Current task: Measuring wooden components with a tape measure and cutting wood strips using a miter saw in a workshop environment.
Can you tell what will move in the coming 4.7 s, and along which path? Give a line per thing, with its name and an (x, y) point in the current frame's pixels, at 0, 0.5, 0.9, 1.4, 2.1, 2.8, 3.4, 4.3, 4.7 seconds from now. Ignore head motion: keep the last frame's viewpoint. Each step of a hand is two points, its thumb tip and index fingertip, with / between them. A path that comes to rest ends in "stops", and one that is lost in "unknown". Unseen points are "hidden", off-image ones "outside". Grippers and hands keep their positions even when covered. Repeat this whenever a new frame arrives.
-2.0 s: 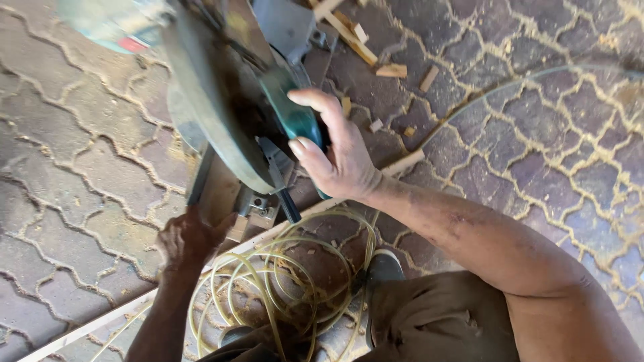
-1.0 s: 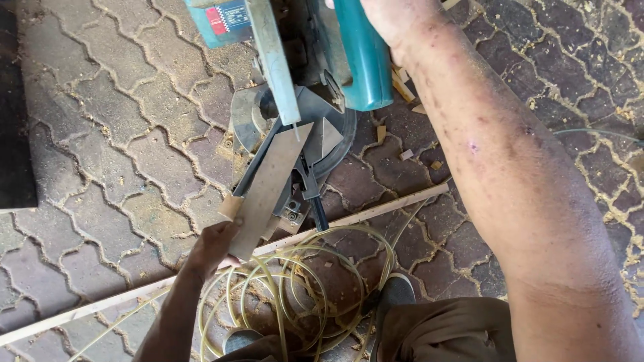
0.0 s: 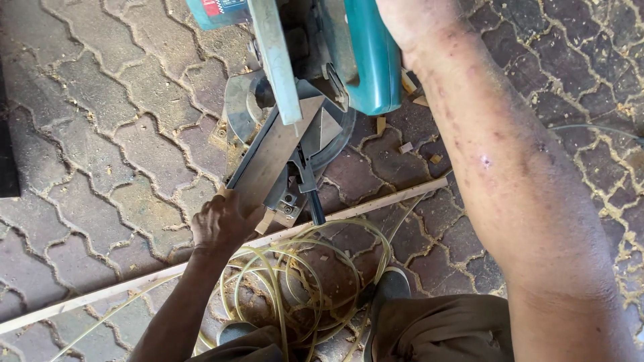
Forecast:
teal miter saw: (304, 48) (315, 58) (314, 69) (314, 75) (316, 93) (299, 36) (290, 22) stops
flat wood strip with mitered end: (270, 161) (267, 167) (253, 178) (250, 181) (245, 189) (249, 182) (220, 246) (216, 259) (218, 262)
small triangular wood offcut: (329, 129) (329, 129) (329, 129) (329, 129) (329, 129) (329, 129) (329, 129) (324, 151) (321, 158)
left hand: (260, 207)/(235, 197) (265, 207)/(238, 199) (259, 208)/(235, 204) (261, 206)/(236, 204) (259, 205)/(234, 200) (250, 220)/(230, 209) (224, 288)/(203, 274) (224, 298)/(205, 282) (225, 302)/(204, 287)
right hand: outside/(317, 14) (356, 7)/(351, 25) (359, 50)/(359, 28) (355, 66)/(363, 32) (360, 111)/(379, 74) (358, 1)/outside (303, 145)/(329, 93) (319, 138)/(334, 127) (314, 142)/(331, 133)

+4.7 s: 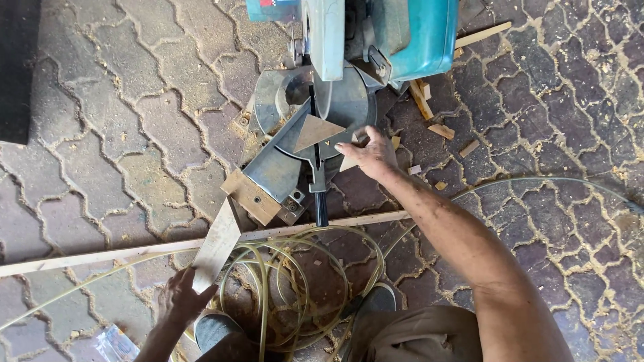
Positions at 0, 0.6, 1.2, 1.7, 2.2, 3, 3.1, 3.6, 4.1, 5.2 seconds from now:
teal miter saw: (354, 35) (354, 35) (354, 35) (354, 35) (354, 35) (354, 35) (354, 35) (354, 35) (355, 24) (387, 93)
flat wood strip with mitered end: (216, 248) (216, 246) (259, 200) (272, 180) (289, 156) (296, 143) (297, 141) (297, 140) (301, 138) (277, 170)
small triangular wood offcut: (349, 161) hidden hidden hidden (406, 179) stops
larger triangular wood offcut: (315, 132) (315, 133) (313, 139) (344, 140) (419, 126) stops
left hand: (217, 289)/(198, 271) (202, 287)/(185, 271) (227, 247)/(231, 239) (234, 201)/(243, 213) (273, 206)/(258, 185) (271, 189)/(276, 178) (273, 189)/(276, 184) (274, 188)/(275, 183) (280, 186)/(274, 182) (283, 183)/(279, 184)
right hand: (338, 147)/(354, 142) (331, 148)/(342, 128) (323, 161)/(328, 116) (347, 155)/(357, 125) (424, 125)/(437, 113) (315, 177)/(328, 139) (317, 177)/(328, 137) (342, 160)/(345, 135) outside (406, 108)/(431, 81)

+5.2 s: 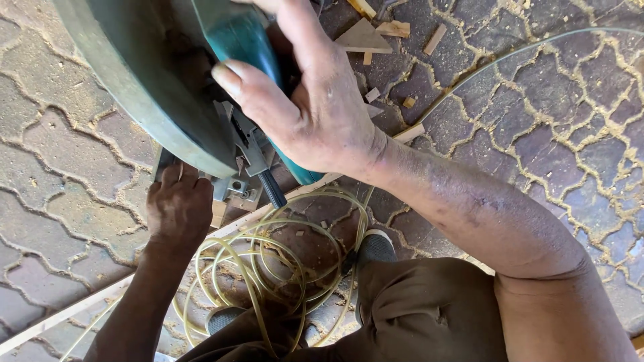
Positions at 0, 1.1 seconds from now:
teal miter saw: (196, 70) outside
flat wood strip with mitered end: (196, 171) (198, 138)
left hand: (205, 187)/(200, 190) (216, 219)/(203, 220)
right hand: (241, 82)/(251, 22) (230, 51)/outside

